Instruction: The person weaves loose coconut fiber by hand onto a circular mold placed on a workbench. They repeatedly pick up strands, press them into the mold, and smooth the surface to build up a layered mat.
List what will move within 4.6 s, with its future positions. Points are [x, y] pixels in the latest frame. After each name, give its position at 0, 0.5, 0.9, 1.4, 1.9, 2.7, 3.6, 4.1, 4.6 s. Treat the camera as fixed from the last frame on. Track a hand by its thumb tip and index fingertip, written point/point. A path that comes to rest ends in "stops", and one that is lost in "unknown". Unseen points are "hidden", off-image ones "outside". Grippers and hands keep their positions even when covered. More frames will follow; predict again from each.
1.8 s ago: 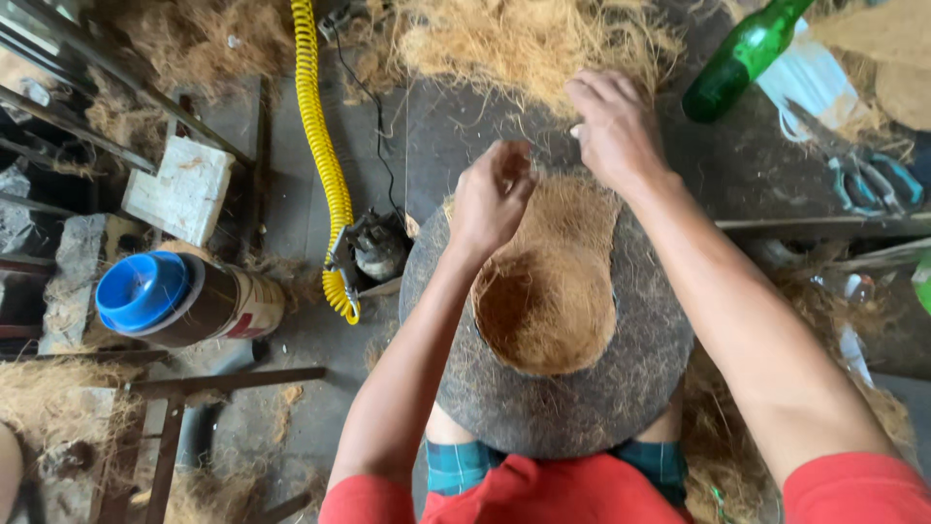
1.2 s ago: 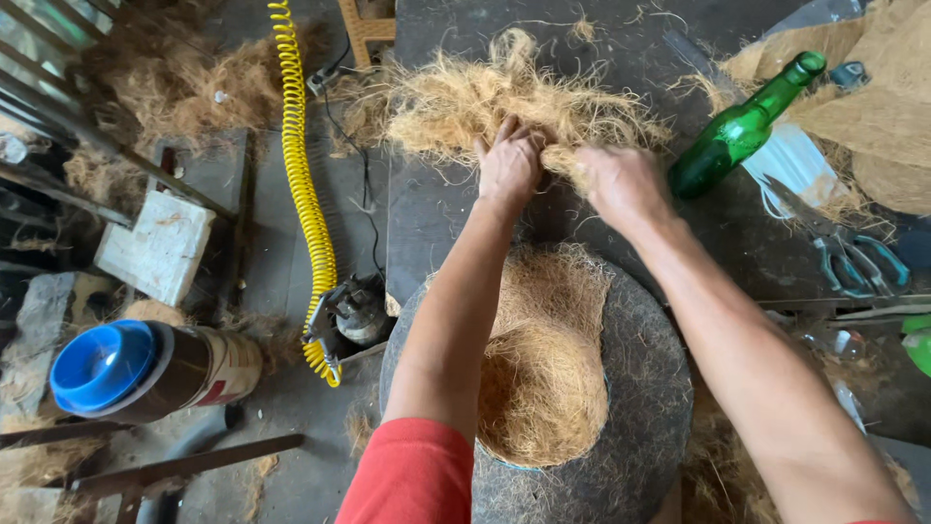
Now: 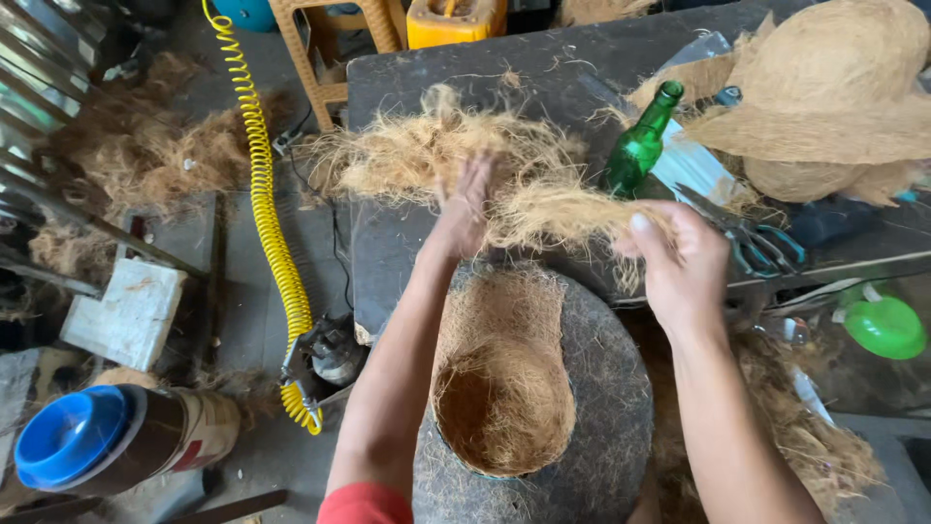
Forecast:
large tuft of coconut fiber: [570, 215] [531, 209] [566, 157] [571, 238] [504, 339] [542, 296] [599, 298] [598, 341] [499, 355]
left hand: [473, 216]/[493, 156] [531, 209]/[534, 201] [517, 212]/[500, 217] [472, 254]/[500, 194] [471, 320]/[468, 330] [408, 206]/[406, 207] [508, 264]/[493, 261] [428, 304]/[446, 239] [504, 378]/[509, 382]
right hand: [641, 221]/[632, 205] [547, 218]/[562, 184] [601, 152]/[594, 140] [598, 255]/[600, 217] [535, 311]/[531, 317] [580, 323]/[583, 307] [605, 342]/[593, 301] [606, 364]/[604, 329] [520, 366]/[519, 358]

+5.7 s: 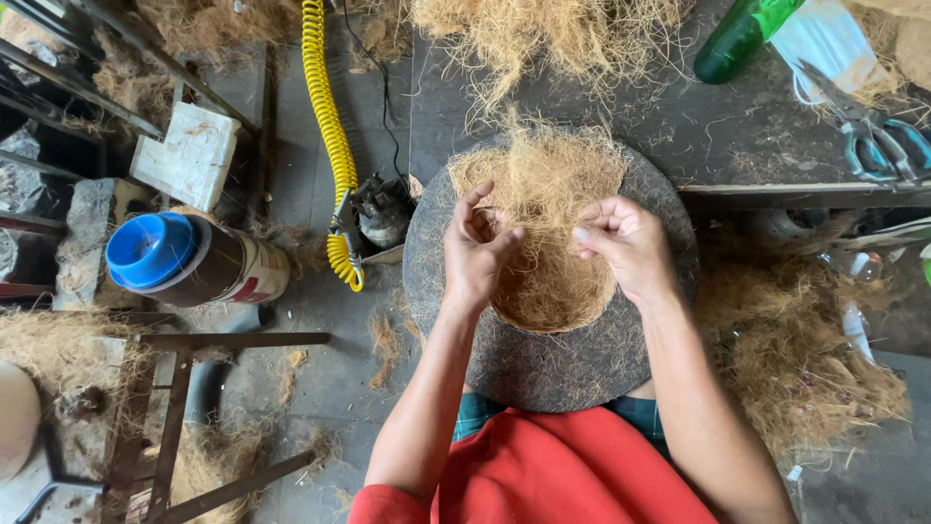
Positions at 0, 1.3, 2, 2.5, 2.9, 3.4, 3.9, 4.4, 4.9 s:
large tuft of coconut fiber: [541, 189] [534, 205] [538, 218] [541, 212] [536, 216] [534, 207] [566, 227] [555, 223] [541, 217]
left hand: [519, 234]/[491, 190] [542, 237]/[537, 242] [548, 257]/[503, 193] [549, 239]/[519, 193] [542, 245]/[515, 195] [513, 225]/[485, 191] [471, 223]/[475, 215] [536, 217]/[545, 217] [530, 218]/[531, 210]
right hand: [579, 230]/[585, 216] [541, 225]/[539, 227] [557, 210]/[558, 201] [558, 234]/[557, 220] [548, 233]/[554, 211] [558, 228]/[568, 209] [592, 204]/[601, 184] [588, 209]/[582, 186] [554, 244]/[562, 220]

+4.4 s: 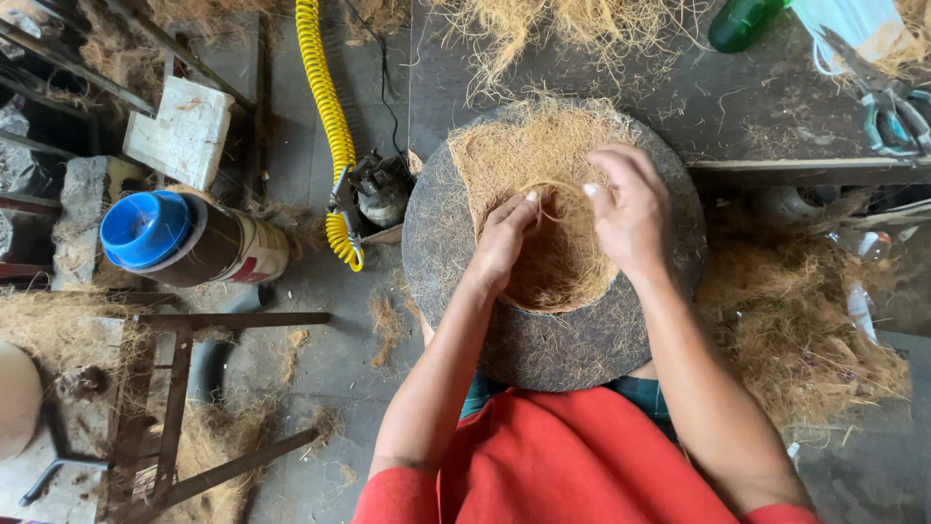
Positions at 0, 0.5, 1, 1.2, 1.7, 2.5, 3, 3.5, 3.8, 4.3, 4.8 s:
large tuft of coconut fiber: [560, 196] [546, 190] [534, 195] [538, 190] [535, 188] [535, 185] [536, 188] [538, 193] [537, 193] [544, 202] [540, 194]
left hand: [541, 190]/[549, 191] [534, 192]/[536, 183] [509, 205]/[515, 193] [521, 200]/[521, 193] [530, 205]/[527, 197] [527, 206]/[527, 198] [529, 221]/[529, 202] [532, 221]/[535, 205] [530, 211]/[530, 203] [475, 218]/[466, 178] [544, 190]/[521, 201]
right hand: [595, 182]/[589, 157] [559, 219]/[567, 194] [544, 210]/[541, 198] [549, 203]/[548, 185] [554, 201]/[550, 191] [554, 197]/[543, 179] [554, 199]/[555, 188] [557, 201]/[549, 195] [562, 196]/[553, 193] [599, 196]/[613, 170] [563, 205]/[559, 200]

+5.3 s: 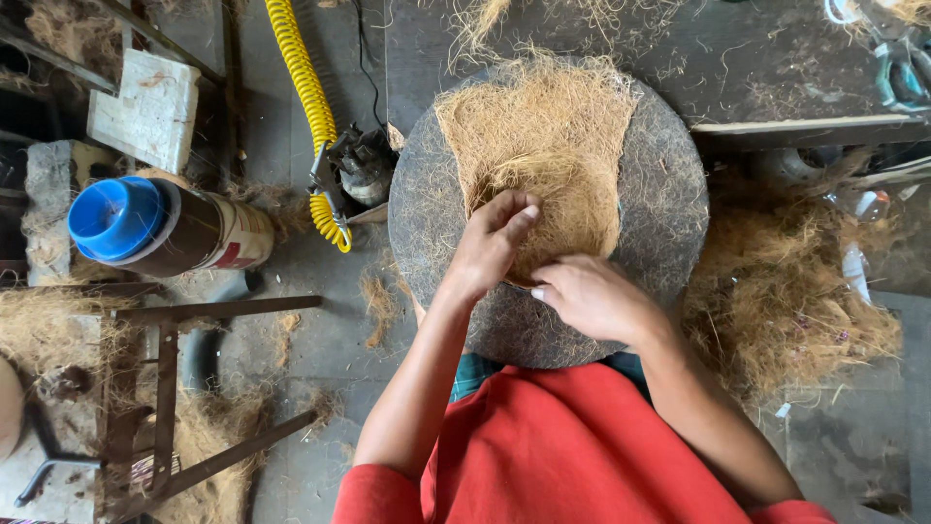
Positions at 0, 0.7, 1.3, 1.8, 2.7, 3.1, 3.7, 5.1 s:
large tuft of coconut fiber: [545, 182] [533, 172] [533, 149] [533, 149] [533, 149] [533, 149] [533, 149] [526, 152]
left hand: [535, 212]/[543, 204] [533, 193]/[540, 181] [526, 203]/[517, 150] [527, 202]/[497, 141] [522, 184]/[491, 123] [527, 193]/[500, 132] [495, 165]/[487, 150] [518, 174]/[515, 173]
right hand: [539, 283]/[529, 276] [542, 190]/[537, 179] [575, 161]/[571, 140] [541, 176]/[556, 119] [560, 162]/[569, 108] [586, 137]/[572, 118] [566, 129]/[568, 117] [539, 158]/[542, 157]

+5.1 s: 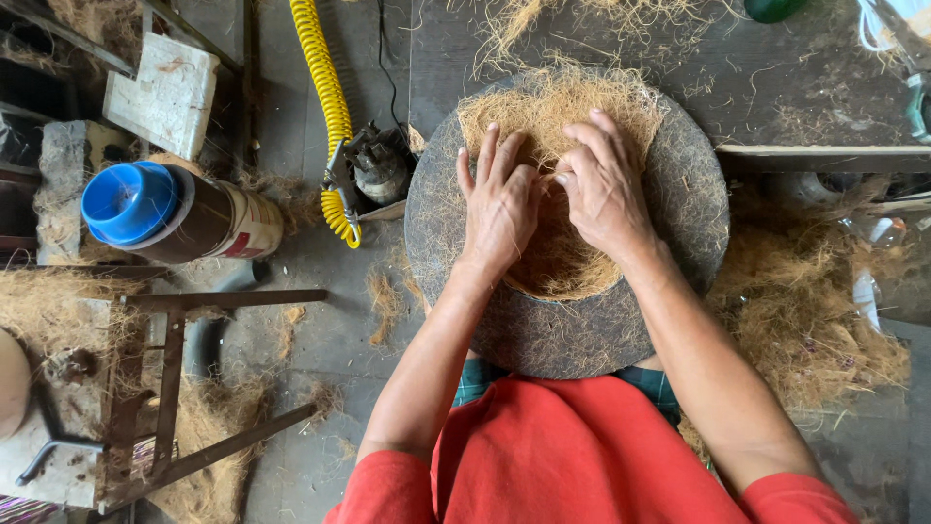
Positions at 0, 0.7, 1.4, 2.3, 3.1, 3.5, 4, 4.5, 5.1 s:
large tuft of coconut fiber: [547, 163] [544, 167] [560, 177] stops
small tuft of coconut fiber: hidden hidden hidden outside outside outside [560, 45] [528, 84] [513, 81]
left hand: [539, 186]/[536, 184] [533, 191]/[532, 188] [530, 212]/[538, 214] outside outside outside [577, 87]/[569, 60] [516, 96]/[501, 90] [511, 105]/[479, 76]
right hand: [561, 170]/[564, 170] [563, 181]/[561, 181] [586, 186]/[587, 166] outside outside outside [574, 76]/[575, 65] [564, 88]/[564, 68] [541, 95]/[541, 71]

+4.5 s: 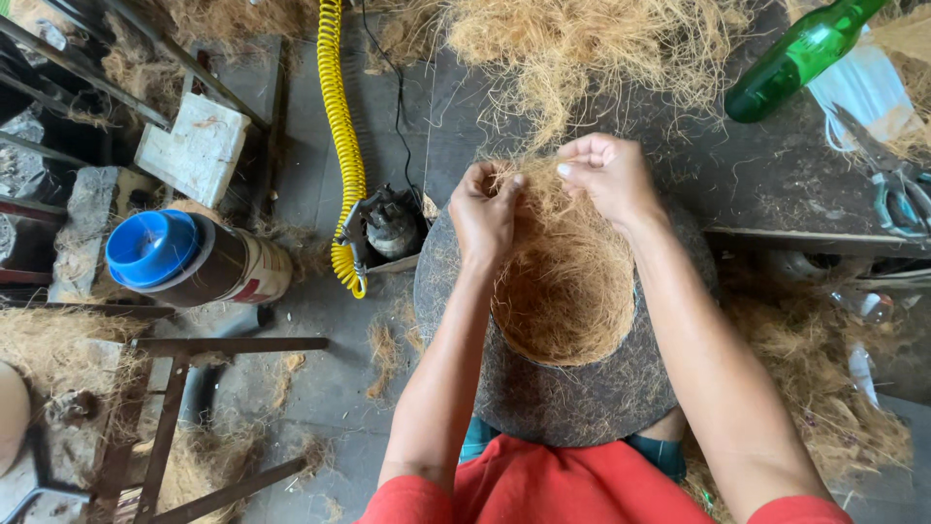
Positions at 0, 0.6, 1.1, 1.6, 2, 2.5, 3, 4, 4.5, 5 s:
small tuft of coconut fiber: [535, 178] [523, 175] [529, 170] [519, 180] [519, 180] [492, 193] [404, 187] [564, 202] [576, 197] [569, 209]
left hand: [524, 177]/[510, 171] [519, 184]/[491, 158] [532, 202]/[535, 177] [521, 206]/[526, 187] [518, 236]/[520, 224] [505, 219]/[501, 217] [384, 187]/[361, 167] [548, 211]/[525, 196] [573, 213]/[546, 179] [533, 228]/[522, 202]
right hand: [566, 172]/[566, 154] [545, 176]/[546, 156] [555, 169]/[547, 145] [559, 191]/[553, 158] [534, 213]/[523, 172] [531, 214]/[519, 177] [533, 214]/[521, 174] [592, 198]/[587, 204] [592, 195]/[590, 190] [604, 204]/[603, 201]

